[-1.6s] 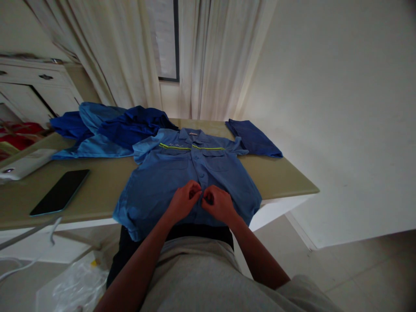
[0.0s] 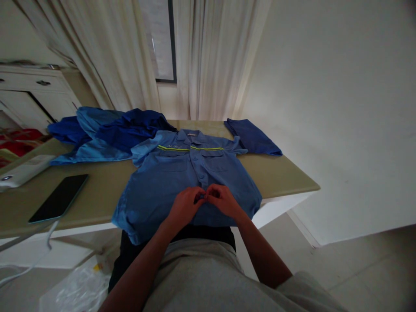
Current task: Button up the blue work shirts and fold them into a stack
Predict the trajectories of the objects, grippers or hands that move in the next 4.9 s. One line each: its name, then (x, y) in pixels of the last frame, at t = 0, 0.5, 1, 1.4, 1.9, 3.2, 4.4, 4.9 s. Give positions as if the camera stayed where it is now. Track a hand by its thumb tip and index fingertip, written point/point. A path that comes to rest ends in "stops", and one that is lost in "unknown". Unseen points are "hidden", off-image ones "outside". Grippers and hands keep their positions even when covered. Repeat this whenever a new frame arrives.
left hand: (203, 199)/(205, 196) (204, 198)/(206, 194) (204, 197)/(208, 194) (207, 197)/(207, 191) (207, 195)/(202, 196) (202, 195)/(203, 192) (192, 208)/(190, 189) (160, 160)/(158, 150)
right hand: (204, 196)/(207, 198) (205, 195)/(207, 197) (205, 194)/(208, 196) (207, 192)/(210, 195) (208, 192)/(209, 193) (207, 195)/(206, 197) (208, 217)/(203, 204) (204, 175)/(203, 162)

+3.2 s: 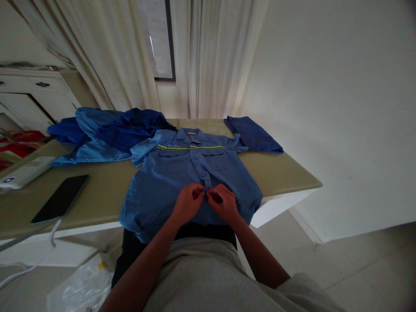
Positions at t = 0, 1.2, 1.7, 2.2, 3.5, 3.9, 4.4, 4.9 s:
light blue work shirt with yellow stripe: (192, 174) (192, 178) (192, 178) (188, 175) (188, 162) (190, 167) stops
left hand: (203, 193)/(204, 191) (192, 206)/(190, 188) (160, 159)/(158, 150) (135, 141)/(139, 144) (164, 149)/(167, 144) (154, 162)/(156, 163) (156, 162)/(157, 166) (159, 150)/(153, 150)
right hand: (207, 194)/(207, 195) (209, 215)/(204, 202) (204, 173)/(204, 161) (186, 153)/(189, 145) (181, 133)/(182, 131) (168, 142)/(175, 145) (171, 147)/(175, 146) (169, 148)/(172, 145)

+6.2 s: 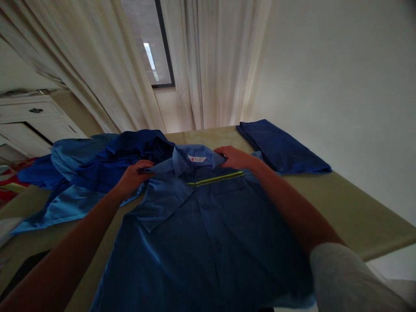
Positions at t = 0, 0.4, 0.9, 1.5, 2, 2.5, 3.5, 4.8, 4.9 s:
light blue work shirt with yellow stripe: (205, 221) (202, 236) (204, 240) (205, 226) (210, 237) (207, 234) (206, 238) (201, 247) (201, 245)
left hand: (157, 175)/(154, 172) (167, 189)/(172, 186) (215, 198)/(213, 188) unknown
right hand: (220, 165)/(213, 161) (247, 167)/(242, 164) (264, 171)/(272, 167) (258, 171)/(266, 160) (250, 198)/(234, 197) (260, 186)/(248, 173) (231, 206)/(222, 188) (237, 184)/(232, 171) (238, 181)/(234, 170)

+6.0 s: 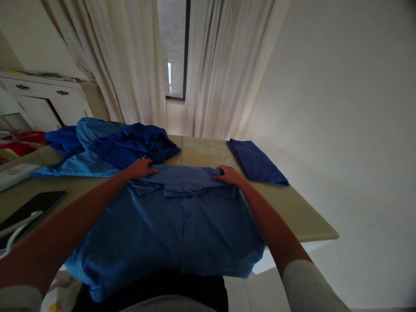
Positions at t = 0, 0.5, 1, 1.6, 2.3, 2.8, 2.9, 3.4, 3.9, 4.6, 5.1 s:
light blue work shirt with yellow stripe: (178, 220) (177, 217) (184, 198) (182, 197) (181, 196) (181, 193) (180, 190) (182, 198) (179, 205) stops
left hand: (159, 169)/(154, 165) (156, 162)/(151, 158) (168, 159)/(167, 149) (165, 177)/(165, 166) (120, 247)/(136, 213) (87, 224)/(99, 209) (84, 230)/(98, 214) (94, 246)/(115, 229) (168, 265)/(175, 245) (185, 260)/(192, 258) (93, 270)/(116, 251)
right hand: (215, 177)/(216, 170) (221, 169)/(221, 169) (211, 161)/(211, 150) (205, 172)/(204, 169) (232, 217)/(227, 198) (259, 219)/(253, 216) (260, 219)/(254, 216) (254, 225)/(248, 217) (258, 231)/(251, 223) (260, 241)/(252, 228) (262, 248)/(249, 238)

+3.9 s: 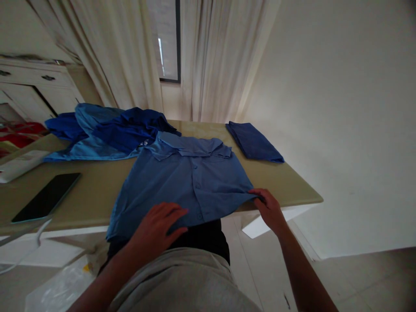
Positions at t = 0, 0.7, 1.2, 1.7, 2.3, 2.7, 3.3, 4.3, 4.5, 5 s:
light blue work shirt with yellow stripe: (185, 182) (185, 183) (187, 184) (189, 177) (184, 166) (183, 192) (181, 189) (187, 196) (194, 201) (262, 137)
left hand: (181, 225)/(185, 211) (195, 221)/(200, 219) (119, 232)/(135, 218) (116, 175)/(125, 166) (134, 172)/(129, 173) (114, 197)/(114, 192) (133, 158)/(132, 162) (172, 166)/(167, 166) (181, 167)/(179, 167) (239, 147)/(240, 152)
right hand: (255, 198)/(249, 192) (257, 205)/(250, 196) (259, 211)/(247, 204) (265, 162)/(262, 158) (241, 172)/(243, 164) (256, 199)/(251, 184) (238, 161)/(238, 156) (220, 179)/(219, 174) (234, 181)/(232, 179) (248, 104)/(248, 98)

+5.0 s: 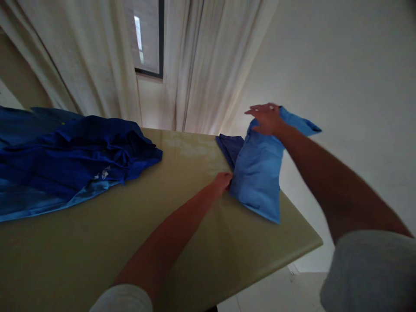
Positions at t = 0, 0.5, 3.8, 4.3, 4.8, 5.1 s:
light blue work shirt with yellow stripe: (261, 165) (251, 163) stops
dark blue work garment with reflective stripe: (84, 156) (84, 156) (84, 156) (84, 156) (138, 175) (163, 185)
left hand: (236, 177)/(237, 183) (222, 205)/(227, 206) unknown
right hand: (249, 125)/(249, 118) (203, 170)/(203, 164) stops

